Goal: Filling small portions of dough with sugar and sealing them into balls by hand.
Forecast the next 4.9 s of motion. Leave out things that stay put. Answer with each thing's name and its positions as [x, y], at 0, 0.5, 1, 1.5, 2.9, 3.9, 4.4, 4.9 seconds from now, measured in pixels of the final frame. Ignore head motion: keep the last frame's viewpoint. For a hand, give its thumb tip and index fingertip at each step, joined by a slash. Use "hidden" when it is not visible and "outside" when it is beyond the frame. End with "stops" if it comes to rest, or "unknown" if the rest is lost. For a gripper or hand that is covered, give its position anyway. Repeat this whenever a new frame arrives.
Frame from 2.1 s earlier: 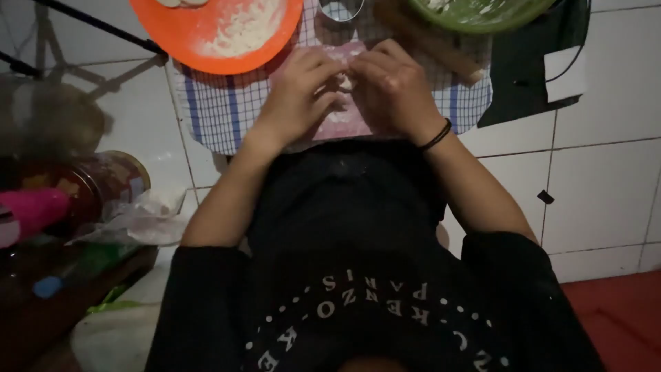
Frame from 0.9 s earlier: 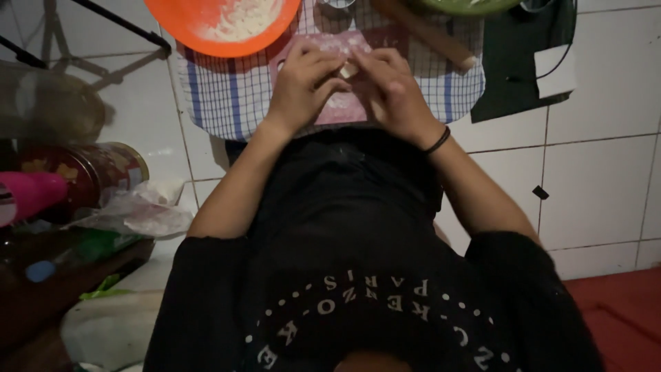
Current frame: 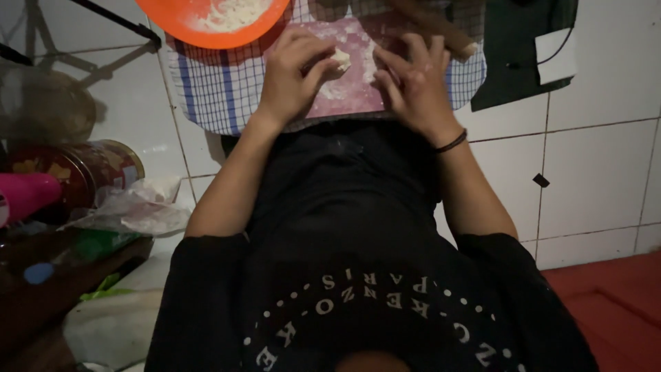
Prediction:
small white dough piece: [341, 60] [340, 64] [342, 63] [337, 58] [341, 36] [340, 34] [350, 30] [347, 41]
left hand: [336, 63]/[333, 45] [342, 75]/[336, 62] [345, 71]/[338, 62] [344, 74]/[349, 63] [337, 48]/[337, 40] [331, 47]/[330, 38] [328, 40]/[328, 20] [343, 45]/[341, 33]
right hand: [379, 75]/[376, 50] [362, 69]/[362, 64] [386, 54]/[381, 49] outside [338, 41]/[338, 29] [337, 33]/[335, 32] [333, 48]/[339, 10] [336, 53]/[340, 39]

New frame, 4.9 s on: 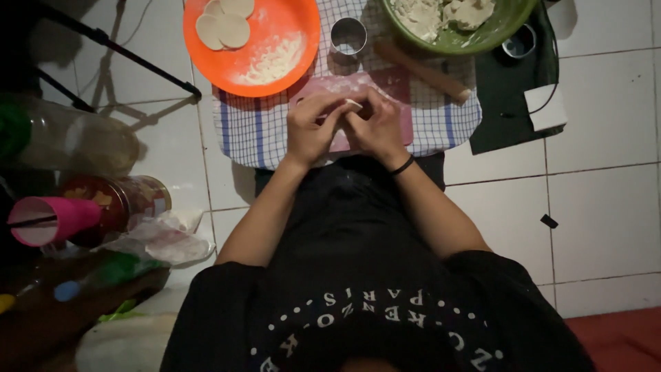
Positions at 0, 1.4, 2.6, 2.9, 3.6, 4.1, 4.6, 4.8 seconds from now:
small white dough piece: [352, 103] [340, 98] [343, 101] [344, 100] [339, 98] [343, 92] stops
left hand: [349, 106]/[346, 98] [335, 103]/[335, 92] [338, 113]/[334, 91] [342, 111]/[342, 97] [337, 103]/[337, 97] [336, 102]/[335, 83] [344, 108]/[344, 82] [343, 110]/[346, 93]
right hand: [344, 113]/[347, 102] [343, 108]/[346, 95] [351, 105]/[351, 92] [350, 106]/[349, 95] [345, 105]/[341, 91] [344, 103]/[343, 87] [347, 99]/[344, 85] [346, 102]/[346, 95]

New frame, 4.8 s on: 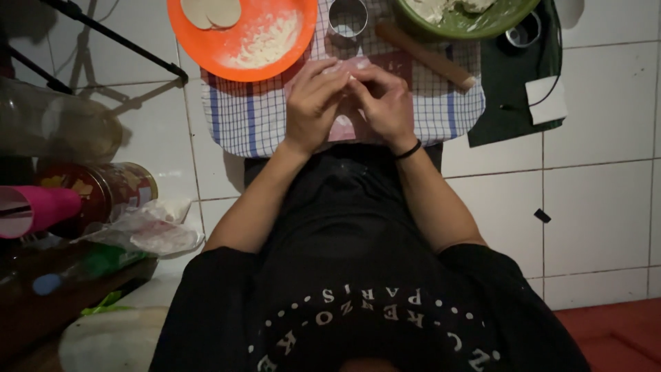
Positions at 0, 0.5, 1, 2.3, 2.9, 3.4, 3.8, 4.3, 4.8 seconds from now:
small white dough piece: [348, 79] [346, 76] [364, 75] hidden [364, 70] hidden hidden hidden [354, 71]
left hand: [346, 93]/[350, 75] [353, 92]/[347, 67] [344, 89]/[341, 64] [338, 85]/[342, 82] [338, 90]/[345, 82] [339, 91]/[343, 81] [340, 84]/[345, 81] [345, 84]/[344, 55] [345, 90]/[347, 61]
right hand: [349, 84]/[349, 77] [361, 73]/[349, 55] [381, 63]/[356, 60] [393, 71]/[379, 98] [362, 77]/[361, 53] [365, 74]/[359, 82] [375, 74]/[359, 102] [349, 90]/[347, 71] [359, 77]/[358, 50]

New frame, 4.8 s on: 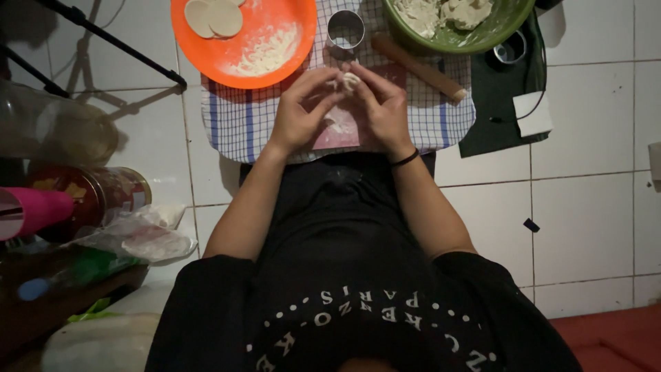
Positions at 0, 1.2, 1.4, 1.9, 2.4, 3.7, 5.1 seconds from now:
small white dough piece: [349, 82] [340, 90] [339, 89] [342, 87] [342, 98] [339, 90] [341, 91]
left hand: [341, 100]/[342, 72] [342, 91]/[341, 84] [336, 89]/[339, 78] [336, 95]/[337, 80] [334, 95]/[333, 96] [339, 95]/[338, 81] [345, 96]/[342, 78]
right hand: [354, 88]/[353, 62] [343, 92]/[342, 83] [342, 100]/[342, 74] [342, 99]/[342, 76] [341, 102]/[345, 94] [342, 99]/[344, 76] [346, 99]/[347, 82]

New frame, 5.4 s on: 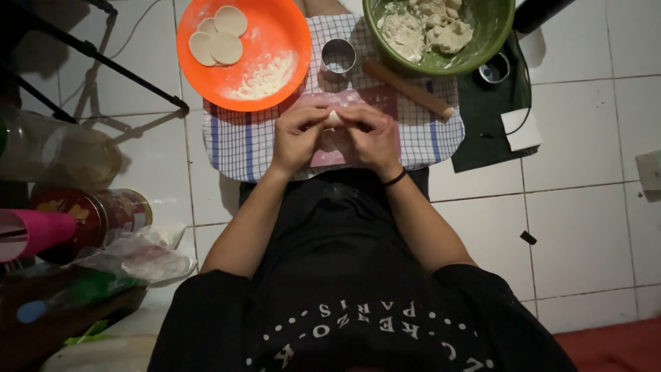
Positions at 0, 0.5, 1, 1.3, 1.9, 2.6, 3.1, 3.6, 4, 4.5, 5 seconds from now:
right hand: [338, 121]/[339, 116] [339, 121]/[339, 100] [336, 125]/[339, 117] [339, 118]/[341, 104] [340, 123]/[342, 111] [335, 120]/[336, 103] [342, 120]/[341, 107] [340, 117]/[337, 111] [337, 119]/[338, 103] [336, 124]/[339, 117] [334, 122]/[337, 102]

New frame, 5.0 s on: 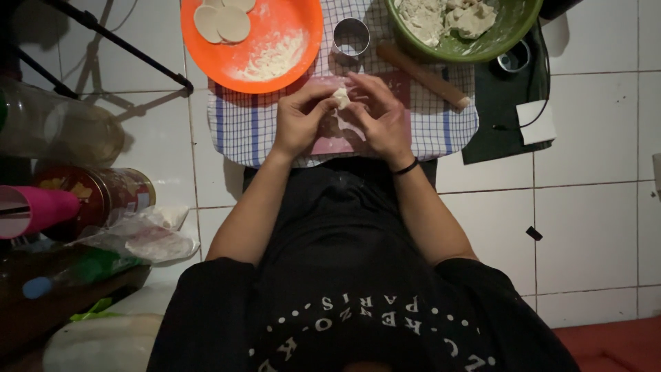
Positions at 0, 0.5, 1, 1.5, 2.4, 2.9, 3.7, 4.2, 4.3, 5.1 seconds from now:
small white dough piece: [340, 98] [341, 98] [286, 66] [267, 68] [256, 47] [292, 65] [349, 94] [345, 98] [344, 97] [350, 99]
left hand: [345, 99]/[342, 85] [340, 106]/[339, 92] [284, 76]/[285, 63] [266, 68]/[261, 66] [256, 51]/[258, 43] [252, 60]/[247, 56] [346, 100]/[347, 87] [344, 107]/[344, 97] [343, 106]/[343, 97] [347, 108]/[352, 92]
right hand: [343, 104]/[347, 82] [346, 107]/[348, 97] [352, 101]/[350, 84] [349, 100]/[346, 91] [351, 100]/[347, 92] [352, 101]/[348, 91] [351, 102]/[350, 84] [348, 101]/[349, 98] [347, 100]/[348, 100] [353, 103]/[346, 89]

